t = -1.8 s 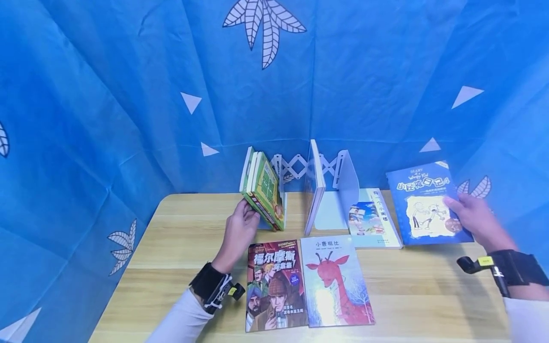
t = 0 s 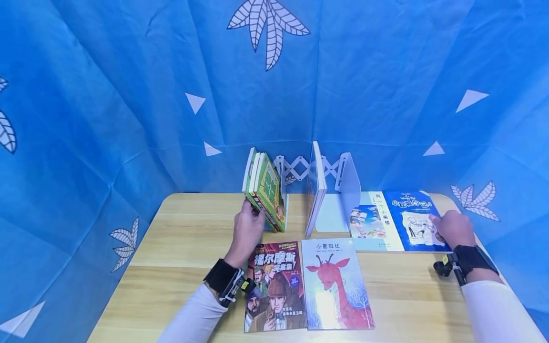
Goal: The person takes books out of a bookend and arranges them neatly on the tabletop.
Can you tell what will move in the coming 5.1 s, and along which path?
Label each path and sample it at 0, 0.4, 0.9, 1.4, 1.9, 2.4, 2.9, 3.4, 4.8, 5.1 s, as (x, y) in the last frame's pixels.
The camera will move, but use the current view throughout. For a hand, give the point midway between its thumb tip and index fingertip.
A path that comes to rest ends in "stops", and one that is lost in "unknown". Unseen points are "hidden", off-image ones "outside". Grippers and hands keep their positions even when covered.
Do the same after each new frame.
green book with cartoon children: (256, 183) (254, 184) (255, 188) (248, 184) (245, 195) (253, 214) (279, 237) (310, 270) (388, 263) (402, 264)
left hand: (254, 203) (254, 202) (253, 202) (238, 201) (227, 209) (229, 226) (253, 237) (279, 258) (251, 219) (245, 211)
right hand: (430, 227) (431, 228) (437, 223) (421, 207) (392, 205) (374, 214) (347, 235) (331, 258) (405, 249) (416, 247)

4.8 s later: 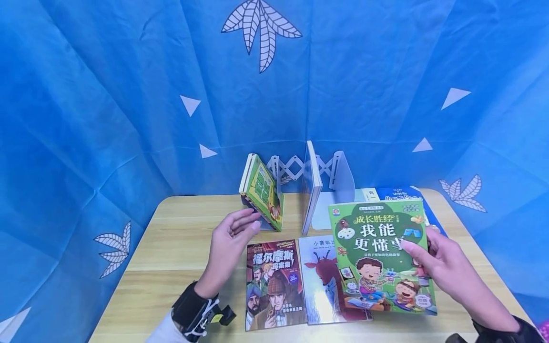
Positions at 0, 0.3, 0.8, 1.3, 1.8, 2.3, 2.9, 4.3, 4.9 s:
green book with cartoon children: (383, 255) (397, 256) (418, 266) (412, 280) (399, 288) (398, 290) (396, 291) stops
red Wimpy Kid book: (250, 182) (250, 182) (250, 182) (251, 182) (251, 185) (252, 185) (251, 187) (225, 200) (227, 211)
left hand: (249, 218) (242, 211) (246, 206) (251, 206) (254, 206) (254, 205) (252, 201) (211, 219) (210, 231)
right hand: (398, 241) (409, 239) (423, 243) (418, 259) (406, 269) (408, 281) (408, 286) (398, 253) (385, 253)

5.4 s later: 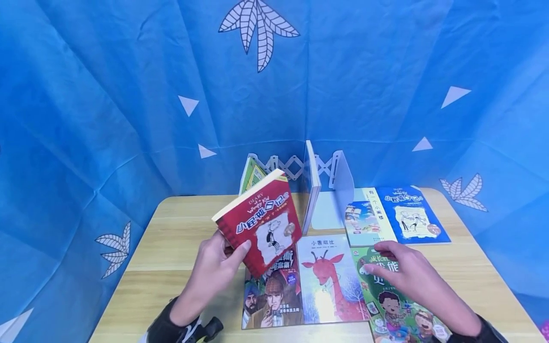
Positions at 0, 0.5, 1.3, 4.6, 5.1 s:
red Wimpy Kid book: (262, 224) (299, 241) (339, 260) hidden hidden
lime green and yellow book: (255, 175) (255, 175) (255, 175) (261, 192) (261, 191)
left hand: (242, 234) (276, 242) (306, 258) (257, 200) (257, 199)
right hand: (363, 258) (340, 253) (357, 246) unknown

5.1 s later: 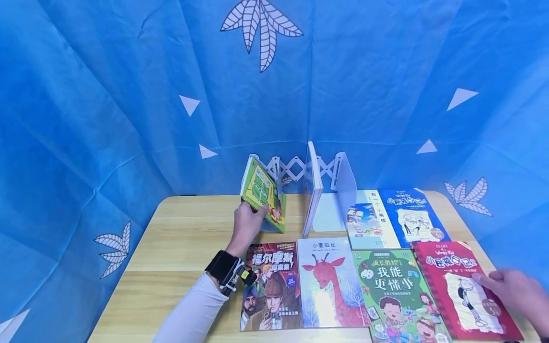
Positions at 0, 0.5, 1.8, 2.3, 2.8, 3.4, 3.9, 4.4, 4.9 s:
lime green and yellow book: (262, 193) (262, 192) (256, 218) (272, 233) (277, 247) (272, 253) (266, 252) (257, 252) (244, 253)
left hand: (258, 200) (254, 203) (235, 227) (248, 239) (254, 252) (245, 250) (241, 253) (229, 252) (217, 250)

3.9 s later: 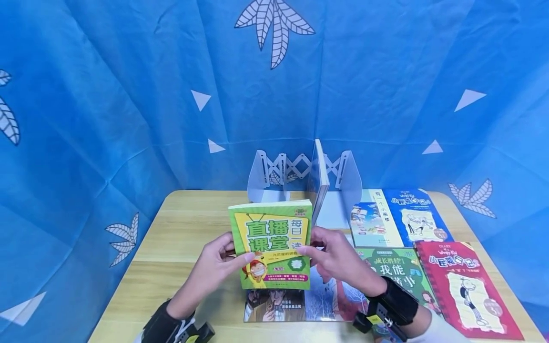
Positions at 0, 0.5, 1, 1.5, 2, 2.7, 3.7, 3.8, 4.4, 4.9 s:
lime green and yellow book: (273, 245) (262, 245) (250, 246) (233, 245) (216, 260) (216, 270) (220, 275) stops
left hand: (248, 246) (236, 245) (224, 243) (207, 238) (192, 250) (191, 263) (195, 274) (194, 275) (193, 275) (198, 262)
right hand: (291, 247) (281, 247) (269, 250) (277, 249) (290, 241) (307, 220) (302, 213) (301, 213) (306, 206) (313, 207)

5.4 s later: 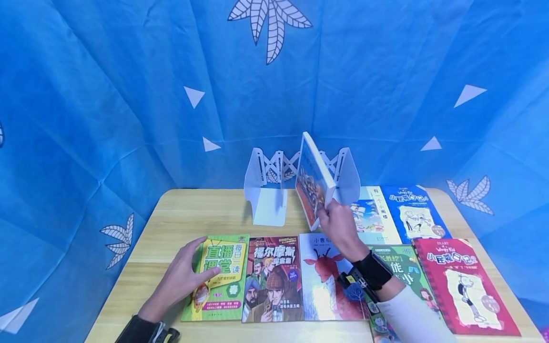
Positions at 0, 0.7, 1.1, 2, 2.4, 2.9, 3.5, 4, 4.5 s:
white and blue book with octopus cover: (314, 182) (320, 200) (306, 222) (276, 250) (266, 254) (263, 258) (250, 243) (207, 216) (189, 195)
left hand: (207, 252) (212, 247) (218, 245) (240, 252) (246, 253) (244, 257) (227, 243) (184, 214) (166, 189)
right hand: (317, 204) (331, 210) (324, 235) (316, 267) (308, 271) (304, 270) (282, 258) (301, 266) (311, 267)

